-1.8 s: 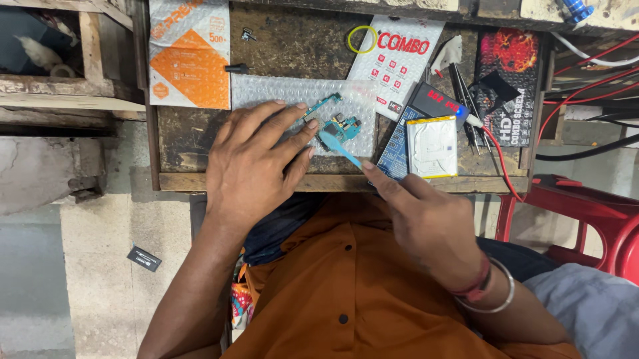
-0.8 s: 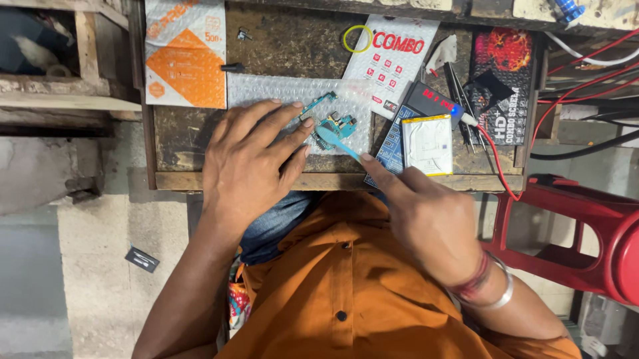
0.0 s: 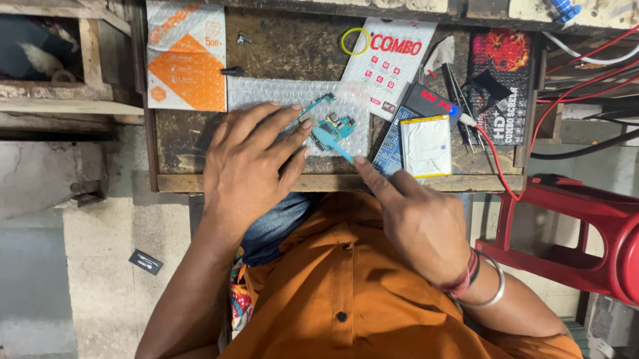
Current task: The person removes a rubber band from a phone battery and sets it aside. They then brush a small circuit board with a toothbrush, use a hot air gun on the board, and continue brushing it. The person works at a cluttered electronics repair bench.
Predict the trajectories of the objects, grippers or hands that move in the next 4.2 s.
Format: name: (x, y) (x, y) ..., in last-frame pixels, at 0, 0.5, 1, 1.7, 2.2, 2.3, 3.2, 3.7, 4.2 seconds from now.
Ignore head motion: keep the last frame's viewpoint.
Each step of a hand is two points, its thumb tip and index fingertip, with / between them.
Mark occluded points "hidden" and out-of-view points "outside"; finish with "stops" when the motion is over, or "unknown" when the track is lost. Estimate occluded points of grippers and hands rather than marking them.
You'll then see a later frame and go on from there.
blue and green toothbrush: (351, 160) (351, 161) (352, 163) (351, 163) (360, 165) (366, 163) (356, 172) (358, 170) (362, 165)

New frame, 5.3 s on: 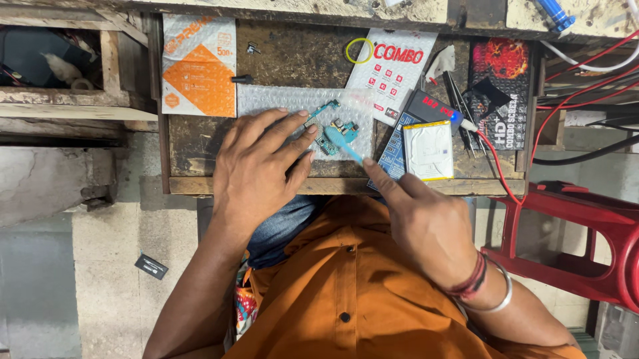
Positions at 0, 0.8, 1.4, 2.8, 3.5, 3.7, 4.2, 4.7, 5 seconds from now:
blue and green toothbrush: (360, 161) (529, 142) (516, 101) stops
left hand: (310, 155)/(313, 132) (292, 154)/(301, 141) (223, 249)/(218, 233) (240, 283)/(191, 258) (245, 266)/(191, 247) (234, 250)/(189, 222) (229, 243)/(190, 201) (235, 238)/(186, 194) (247, 230)/(186, 193)
right hand: (400, 198)/(371, 159) (540, 171)/(540, 146) (553, 212)/(560, 203) (442, 264)/(479, 249) (440, 255)/(478, 244) (459, 238)/(481, 218) (454, 238)/(482, 208) (446, 246)/(476, 205) (441, 244)/(474, 210)

